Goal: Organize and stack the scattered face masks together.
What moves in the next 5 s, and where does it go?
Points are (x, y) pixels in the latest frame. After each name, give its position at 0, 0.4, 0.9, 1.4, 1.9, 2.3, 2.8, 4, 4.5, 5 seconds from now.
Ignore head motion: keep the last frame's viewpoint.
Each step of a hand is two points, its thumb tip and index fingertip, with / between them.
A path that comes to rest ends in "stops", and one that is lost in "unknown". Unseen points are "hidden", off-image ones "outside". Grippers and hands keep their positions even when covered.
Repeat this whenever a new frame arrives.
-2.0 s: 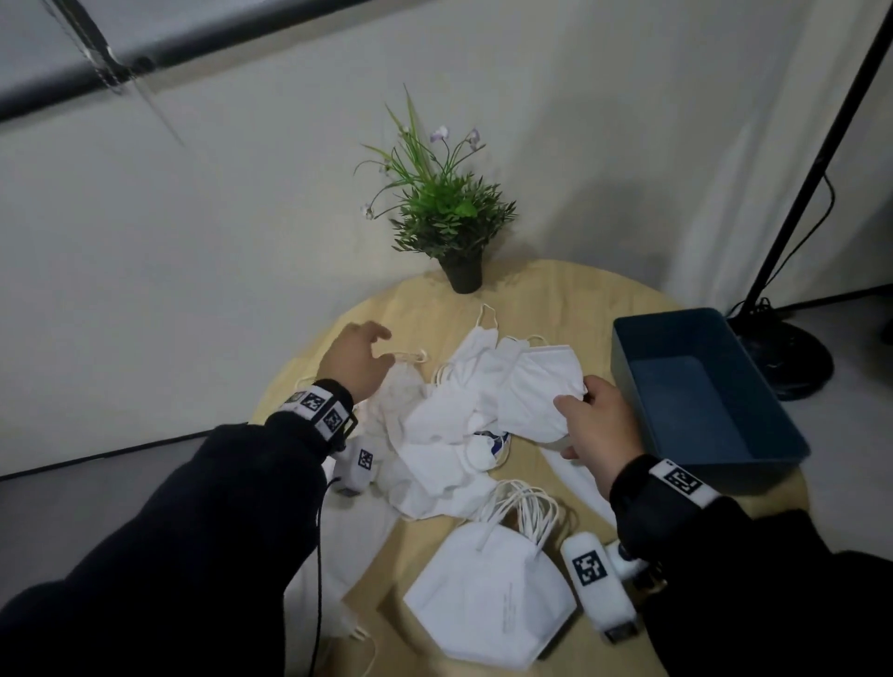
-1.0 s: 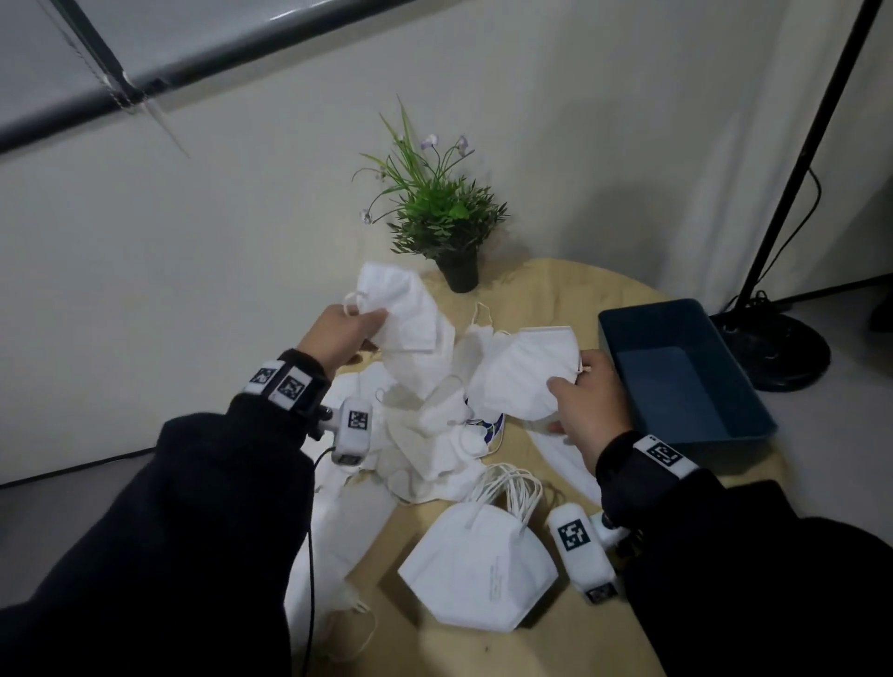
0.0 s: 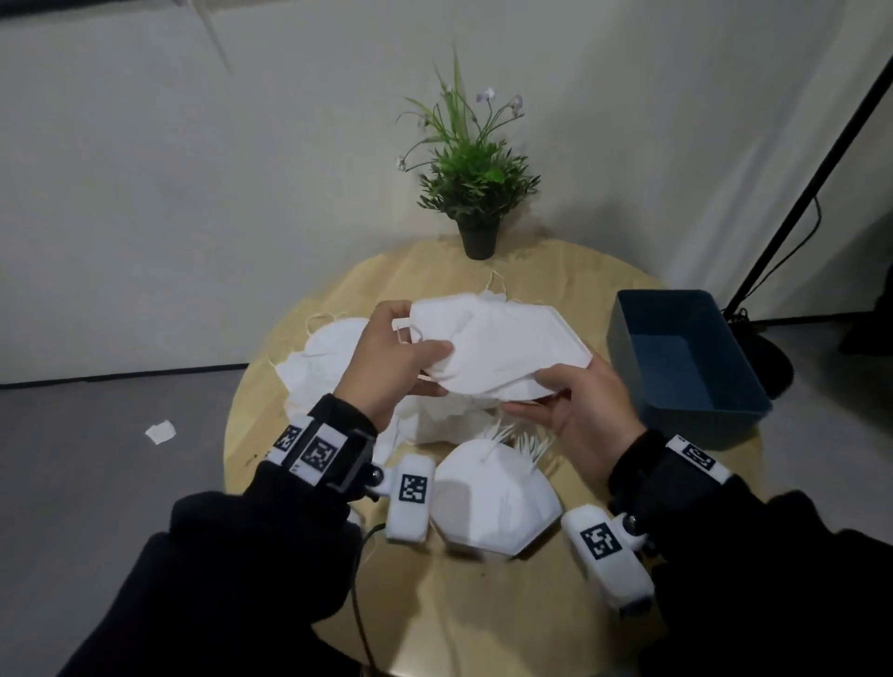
folded white KN95 mask: (537, 355) (538, 342) (545, 347) (523, 366) (462, 332) (458, 339) (481, 350) (480, 392) (474, 371) (490, 457)
folded white KN95 mask: (477, 343) (492, 353) (498, 362) (517, 364) (460, 339) (456, 345) (479, 355) (478, 395) (474, 369) (490, 455)
left hand: (447, 344)/(423, 314) (459, 350)/(438, 332) (464, 363)/(457, 349) (506, 327)/(487, 337) (436, 336)/(442, 320) (425, 342)/(440, 325) (448, 346)/(453, 341) (445, 347)/(460, 314) (414, 363)/(417, 337) (421, 455)/(424, 436)
right hand: (536, 376)/(537, 339) (534, 362)/(545, 334) (549, 349)/(556, 338) (511, 377)/(505, 350) (547, 352)/(532, 359) (572, 325)/(565, 330) (520, 378)/(527, 400) (523, 397)/(527, 393) (573, 327)/(568, 327) (546, 466)/(548, 474)

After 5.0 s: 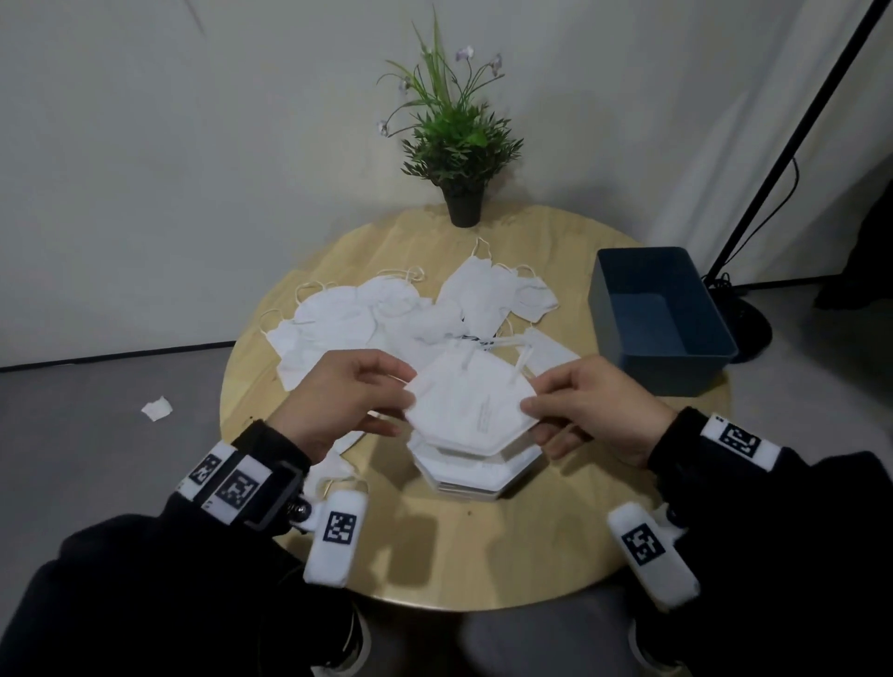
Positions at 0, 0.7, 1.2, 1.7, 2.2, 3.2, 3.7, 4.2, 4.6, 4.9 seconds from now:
stack of folded white masks: (474, 466) (474, 466) (474, 448) stops
folded white KN95 mask: (472, 402) (473, 439) (475, 437) (473, 436) hidden hidden hidden hidden hidden hidden
folded white KN95 mask: (472, 399) (473, 438) (475, 435) (473, 434) hidden hidden hidden hidden hidden hidden
folded white KN95 mask: (335, 315) (335, 315) (335, 315) (335, 315) (335, 315) (392, 272) (514, 293) (529, 291) stops
folded white KN95 mask: (389, 297) (389, 297) (389, 297) (389, 297) (389, 297) (389, 297) (389, 297) (389, 297) (400, 291) (363, 214)
left hand: (407, 402)/(409, 385) (417, 438)/(415, 420) (425, 470)/(420, 431) (394, 453)/(416, 374) (441, 440)/(455, 424) (386, 282)/(404, 270) (331, 282)/(334, 263) (353, 254)/(336, 257) (383, 294)/(368, 263) (348, 212)/(334, 194)
right hand: (524, 408)/(527, 416) (544, 458)/(517, 448) (522, 469)/(526, 450) (553, 447)/(545, 417) (488, 443)/(474, 429) (519, 284)/(515, 291) (538, 302)/(534, 288) (551, 305)/(550, 283) (555, 303)/(552, 281) (558, 293)/(554, 279)

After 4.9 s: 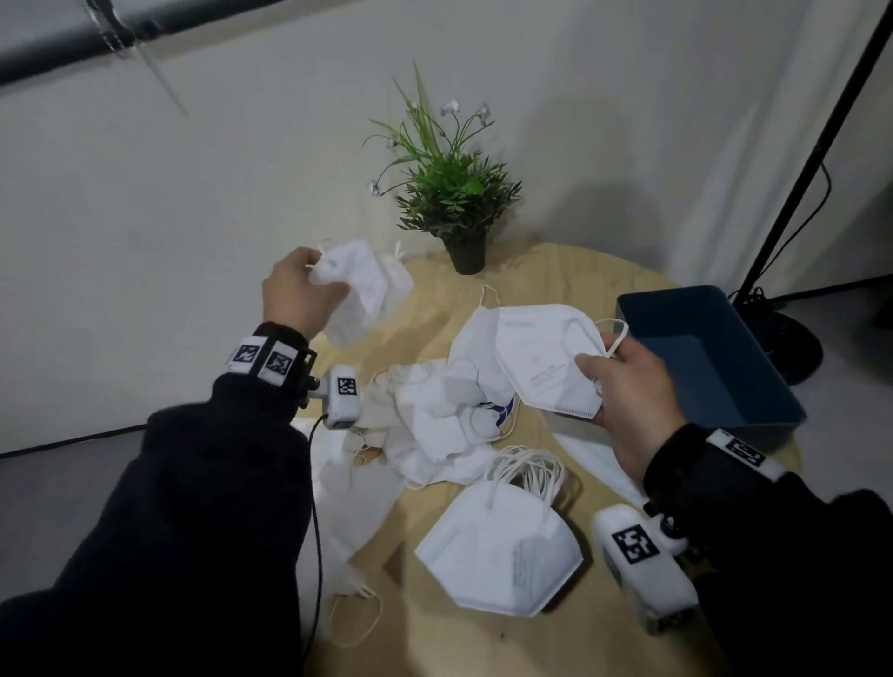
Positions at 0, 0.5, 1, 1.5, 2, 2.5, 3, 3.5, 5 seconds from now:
folded white KN95 mask: (550, 359) (555, 387) (540, 398) (528, 436) (493, 451) (469, 444) (474, 445) (467, 404) (499, 550)
folded white KN95 mask: (357, 286) (397, 446) (417, 431) (509, 386) (486, 438) (466, 435) (471, 437) (467, 402) (499, 548)
left hand: (340, 286)/(325, 268) (360, 395)/(330, 367) (423, 463)/(405, 457) (435, 392)/(446, 388) (466, 423)/(452, 362) (415, 401)/(432, 366) (417, 414)/(436, 375) (412, 409)/(423, 376) (436, 531)/(447, 501)
right hand: (579, 361)/(572, 346) (584, 383)/(576, 371) (575, 382)/(559, 376) (551, 392)/(531, 384) (513, 405)/(502, 407) (504, 392)/(525, 405) (545, 381)/(575, 400) (556, 357)/(562, 345) (569, 558)/(574, 537)

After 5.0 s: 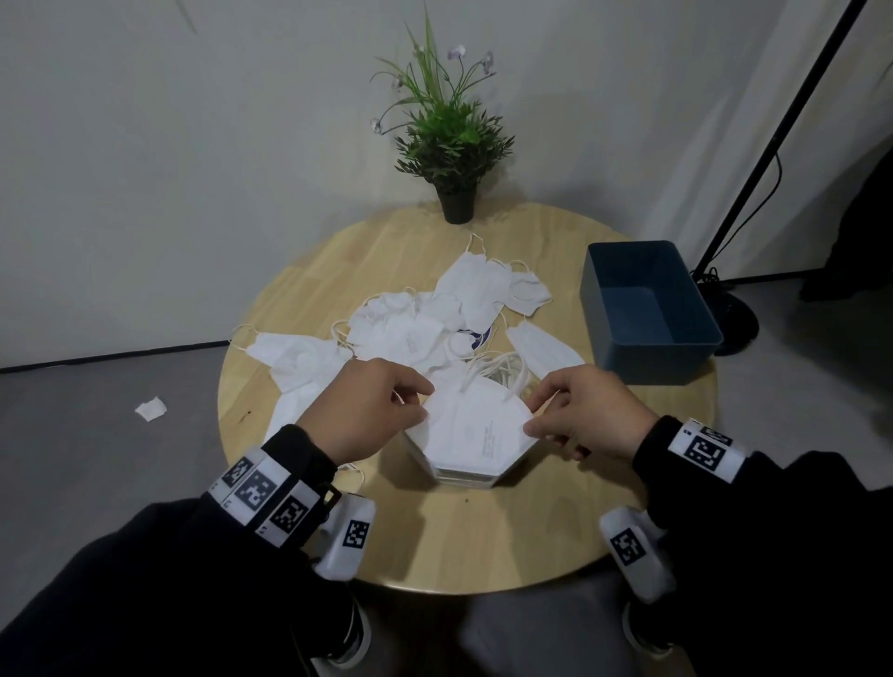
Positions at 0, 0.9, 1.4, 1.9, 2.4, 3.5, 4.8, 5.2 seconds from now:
folded white KN95 mask: hidden hidden hidden hidden (421, 367) (469, 360) (475, 422) (471, 421)
left hand: (421, 409)/(431, 388) (422, 460)/(424, 407) (412, 469)/(423, 369) (439, 430)/(459, 418) (417, 345)/(419, 342) (428, 316)/(437, 315) (438, 409)/(428, 398) (436, 407)/(423, 399)
right hand: (527, 433)/(533, 418) (517, 466)/(521, 436) (537, 470)/(531, 426) (479, 442)/(462, 415) (484, 355)/(485, 371) (484, 334)/(480, 354) (517, 392)/(533, 403) (528, 435)/(519, 436)

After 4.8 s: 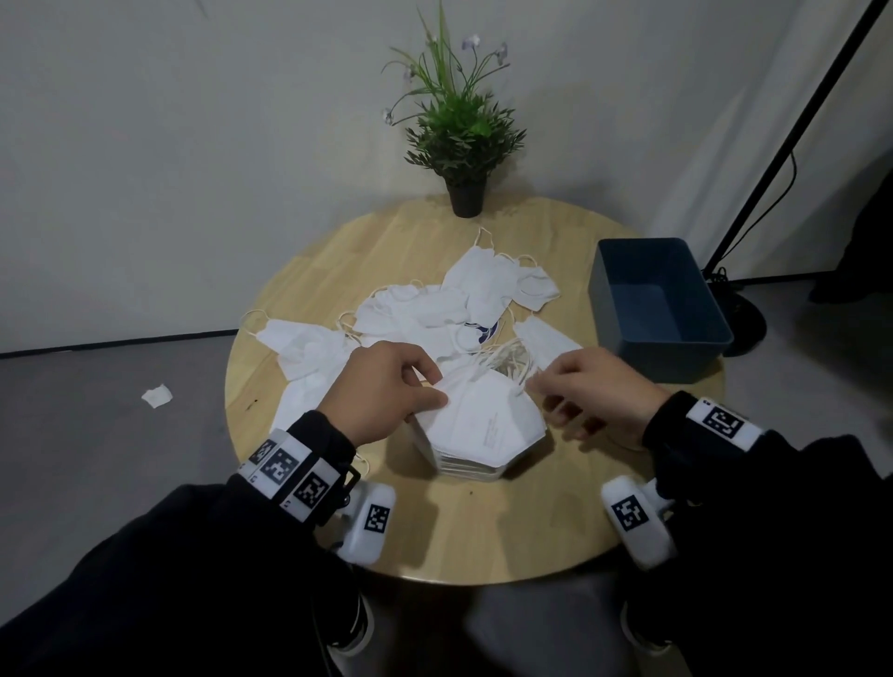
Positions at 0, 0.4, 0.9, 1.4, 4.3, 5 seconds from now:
stack of folded white masks: (477, 436) (477, 436) (476, 426) (476, 427) (478, 390) (257, 243)
left hand: (445, 400)/(436, 389) (443, 399)/(430, 390) (440, 465)/(438, 398) (431, 461)/(433, 378) (495, 449)/(457, 358) (301, 256)/(316, 260)
right hand: (524, 385)/(539, 398) (535, 429)/(526, 430) (546, 447)/(533, 435) (551, 440)/(529, 427) unknown

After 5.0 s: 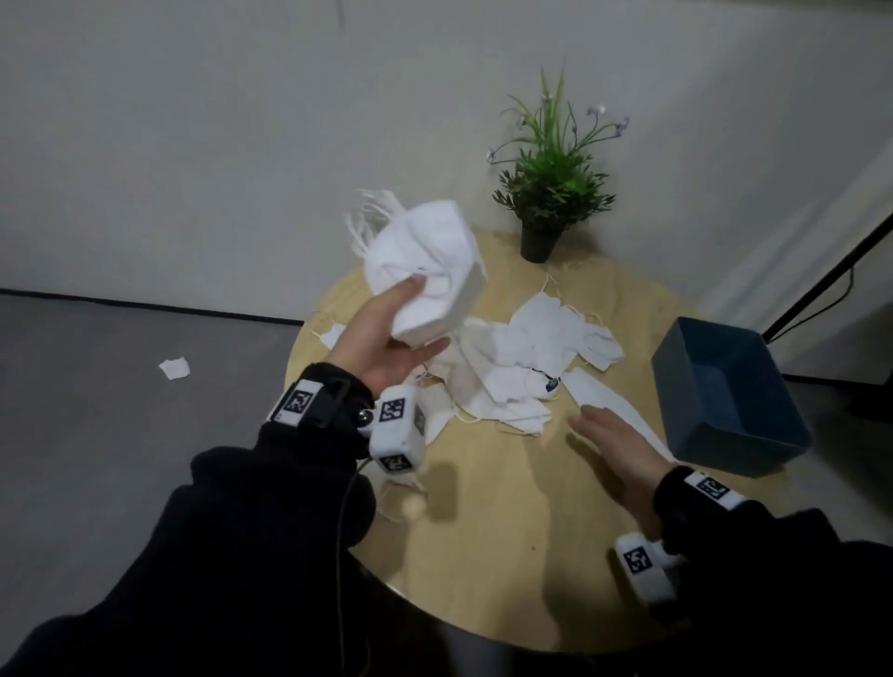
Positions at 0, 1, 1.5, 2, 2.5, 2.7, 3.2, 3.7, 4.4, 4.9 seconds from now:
stack of folded white masks: (426, 271) (302, 220) (305, 227) (289, 236) (442, 436) (494, 456) (603, 445) stops
folded white KN95 mask: hidden (428, 390) (439, 381) (542, 278) (615, 364) (618, 385) (650, 357) (573, 488) (602, 372) (643, 348)
folded white KN95 mask: hidden hidden hidden hidden hidden hidden (434, 409) (422, 414) (438, 328) (488, 332)
left hand: (426, 282)/(431, 286) (340, 228)/(353, 242) (345, 238)/(354, 248) (344, 245)/(349, 250) (490, 459)/(477, 461) (510, 470)/(479, 465) (459, 379)/(447, 381) (417, 424)/(400, 409) (410, 294)/(421, 289) (461, 313)/(454, 296)
right hand: (562, 412)/(574, 416) (567, 294)/(553, 280) (478, 403)/(470, 353) (597, 279)/(594, 269) (636, 379)/(631, 374) (642, 405)/(631, 379) (641, 378)/(638, 357) (553, 472)/(553, 462) (596, 381)/(569, 351) (620, 369)/(626, 355)

